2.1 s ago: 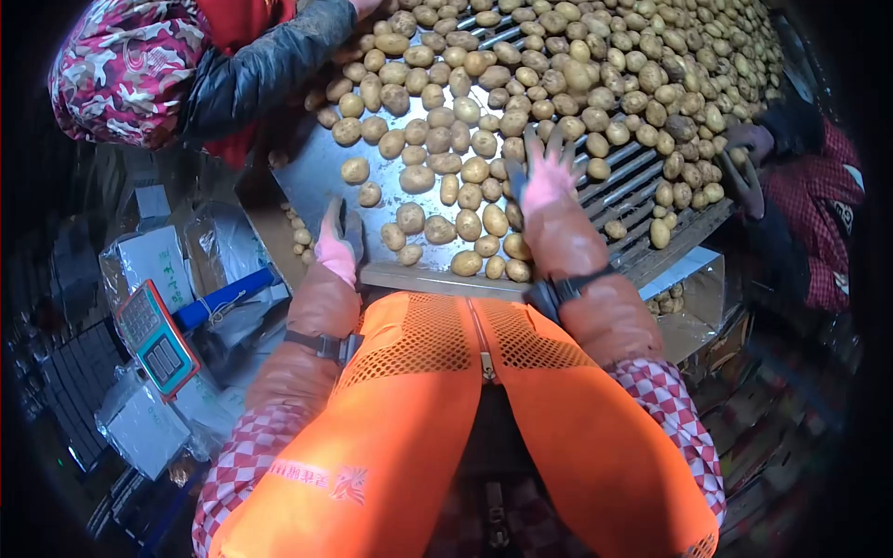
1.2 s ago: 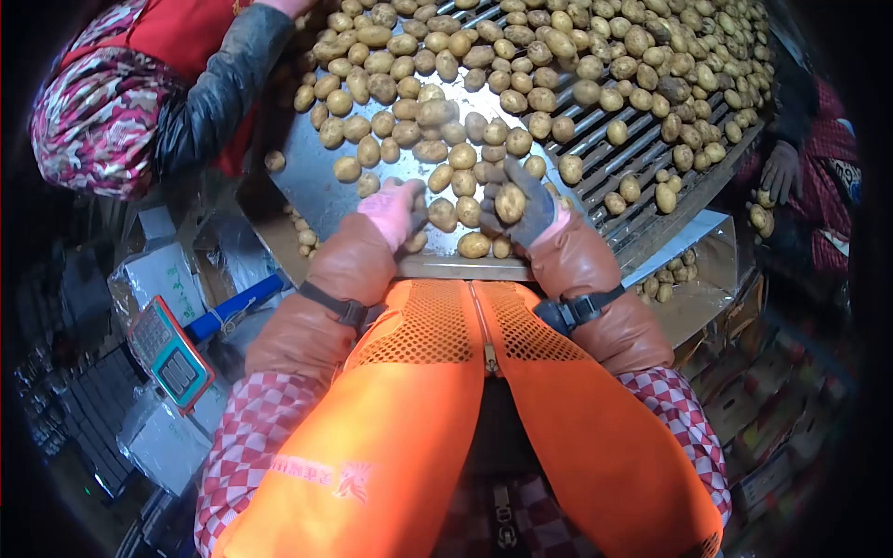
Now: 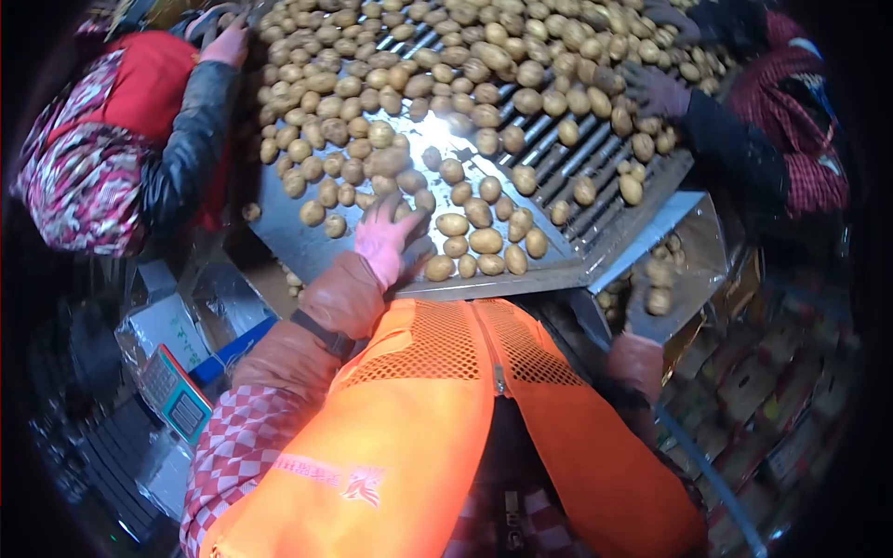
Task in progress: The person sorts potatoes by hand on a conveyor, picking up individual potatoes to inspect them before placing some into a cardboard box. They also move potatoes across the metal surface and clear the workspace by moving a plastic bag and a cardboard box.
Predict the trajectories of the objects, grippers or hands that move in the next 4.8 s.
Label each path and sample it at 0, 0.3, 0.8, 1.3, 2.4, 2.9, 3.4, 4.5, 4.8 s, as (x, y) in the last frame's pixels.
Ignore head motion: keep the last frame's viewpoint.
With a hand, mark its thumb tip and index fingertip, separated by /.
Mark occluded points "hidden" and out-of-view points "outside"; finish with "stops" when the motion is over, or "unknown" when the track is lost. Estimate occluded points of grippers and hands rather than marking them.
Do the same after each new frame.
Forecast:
handful of yellow potatoes: hidden hidden hidden hidden (438, 223) (585, 255) hidden hidden hidden
left hand: (425, 243)/(424, 209) (397, 256)/(385, 222) (393, 189)/(382, 165) (329, 140)/(315, 122) (289, 191)/(281, 173) (359, 209)/(350, 179) (399, 178)/(388, 139) (476, 220)/(479, 182) (465, 212)/(469, 182)
right hand: (654, 278)/(669, 275) (633, 240)/(607, 234) (405, 212)/(411, 206) (443, 208)/(442, 172) (441, 206)/(417, 208) (579, 263)/(577, 231) (507, 227)/(520, 197) (560, 145)/(567, 132) (576, 141)/(575, 134)

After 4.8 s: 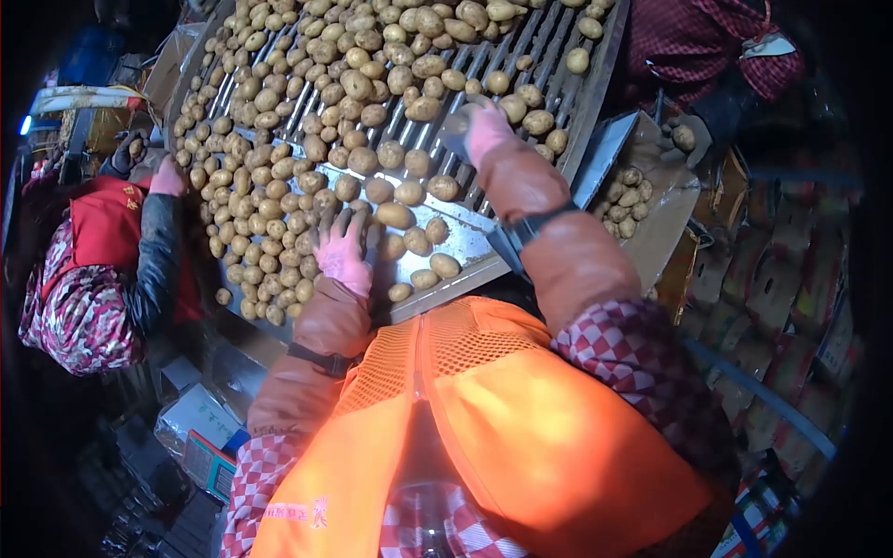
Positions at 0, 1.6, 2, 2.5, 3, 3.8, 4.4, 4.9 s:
handful of large potatoes: hidden hidden hidden hidden hidden (450, 155) (648, 244) (641, 235)
left hand: (380, 234)/(371, 205) (411, 246)/(397, 201) (358, 284)/(339, 253) (330, 300)/(303, 281) (328, 300)/(302, 282) (390, 198)/(382, 164) (370, 250)/(369, 223) (378, 242)/(377, 217)
right hand: (464, 120)/(462, 114) (636, 206)/(621, 199) (468, 216)/(459, 183) (517, 127)/(496, 93) (394, 120)/(381, 113) (469, 139)/(436, 134) (656, 248)/(647, 216) (680, 258)/(641, 220)

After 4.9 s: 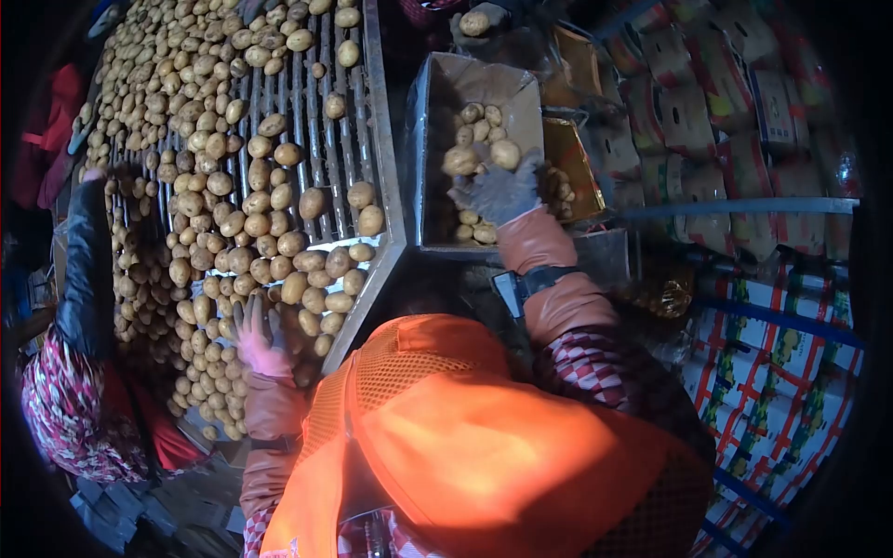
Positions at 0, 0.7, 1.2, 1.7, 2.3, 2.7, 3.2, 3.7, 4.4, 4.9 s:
yellow potato: hidden hidden (289, 294) (278, 328) hidden hidden hidden hidden hidden hidden
handful of yellow potatoes: hidden hidden hidden hidden hidden hidden hidden (306, 252) (283, 305) (467, 168)
left hand: (272, 315)/(259, 296) (237, 376)/(219, 368) (260, 420)/(242, 416) (254, 420)/(239, 417) (255, 350)/(240, 342) (290, 303)/(281, 286) (293, 294)/(291, 287) (256, 291)/(245, 275) (254, 304)/(250, 287) (208, 296)/(204, 299)
right hand: (535, 150)/(475, 144) (477, 170)/(441, 175) (227, 217)/(228, 209) (268, 345)/(260, 329) (292, 301)/(296, 296) (374, 209)/(375, 196) (276, 239)/(265, 221) (290, 244)/(283, 251) (251, 281)/(253, 284) (465, 178)/(472, 160)

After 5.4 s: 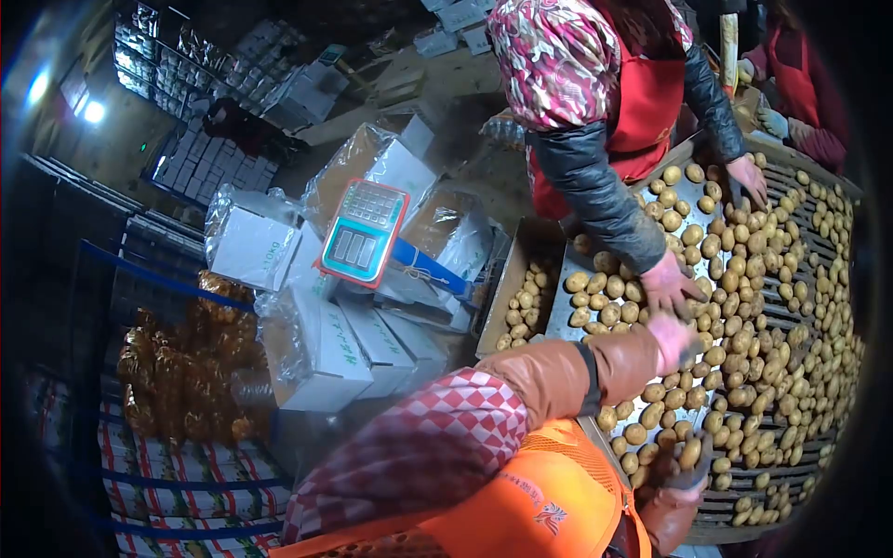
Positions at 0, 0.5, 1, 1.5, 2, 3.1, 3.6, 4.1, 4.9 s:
yellow potato: hidden hidden hidden hidden (714, 388) (703, 424) (702, 434) hidden hidden
left hand: (682, 359)/(690, 354) (628, 356)/(647, 329) (595, 368)/(615, 355) (614, 319)/(625, 299) (585, 198)/(604, 198) (619, 409)/(643, 370) (615, 426)/(648, 402) (619, 408)/(636, 386) (614, 406)/(642, 376)
right hand: (686, 456)/(703, 438) (704, 511)/(720, 501) (655, 394)/(656, 391) (669, 309)/(677, 295) (725, 363)/(721, 349) (725, 401)/(719, 386) (719, 430)/(718, 413) (701, 551)/(707, 542) (633, 440)/(658, 402)

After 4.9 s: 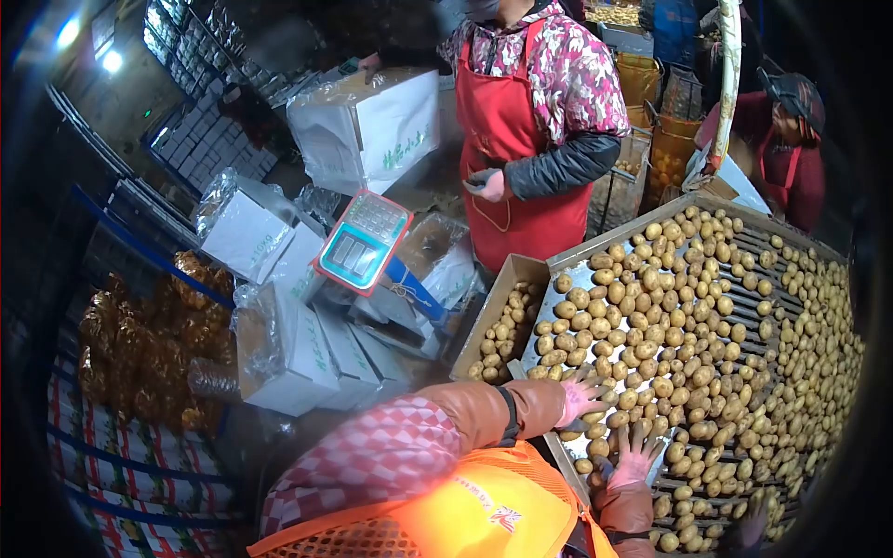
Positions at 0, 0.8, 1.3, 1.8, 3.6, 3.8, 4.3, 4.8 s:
left hand: (582, 430)/(609, 405) (606, 385)/(616, 372) (619, 408)/(627, 375) (629, 353)/(645, 318) (572, 386)/(586, 369) (588, 410)/(607, 400) (648, 374)/(657, 347) (578, 303)/(584, 294)
right hand: (598, 465)/(624, 429) (613, 439)/(635, 416) (636, 437)/(664, 418) (665, 385)/(684, 358) (648, 460)/(648, 451) (640, 438)/(645, 431) (599, 428)/(607, 425) (620, 434)/(641, 417)

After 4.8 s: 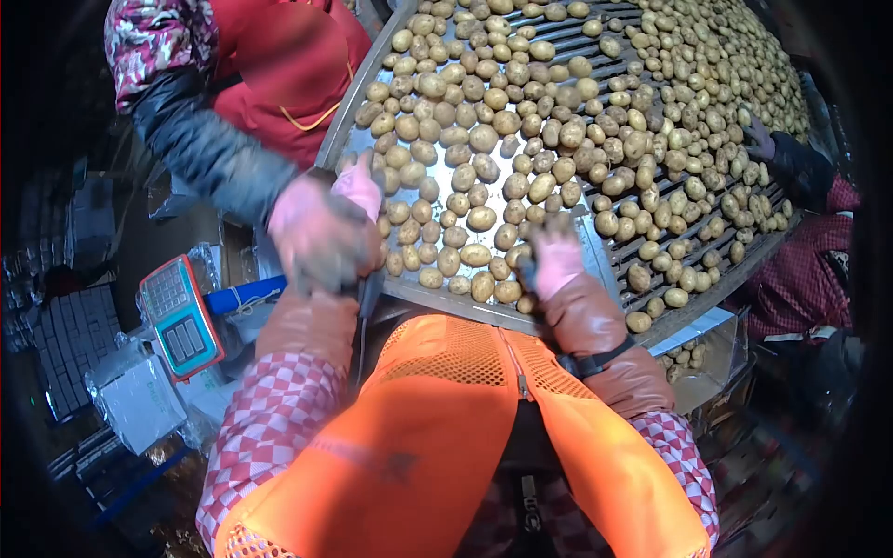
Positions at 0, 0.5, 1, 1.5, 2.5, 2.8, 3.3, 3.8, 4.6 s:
handful of yellow potatoes: hidden hidden hidden (564, 265) (586, 295) (578, 292) (693, 356) hidden hidden
left hand: (374, 175)/(374, 160) (366, 159)/(371, 158) (392, 173)/(374, 152) (516, 160)/(518, 166) (495, 176)/(510, 140) (572, 248)/(575, 220) (581, 159)/(602, 124) (621, 298)/(630, 274) (434, 219)/(419, 189)
right hand: (533, 253)/(539, 221) (520, 239)/(518, 221) (554, 232)/(542, 226) (564, 242)/(542, 215) (585, 275)/(574, 246) (602, 259)/(567, 238) (710, 361)/(698, 357) (639, 337)/(644, 303) (644, 294)/(642, 280)

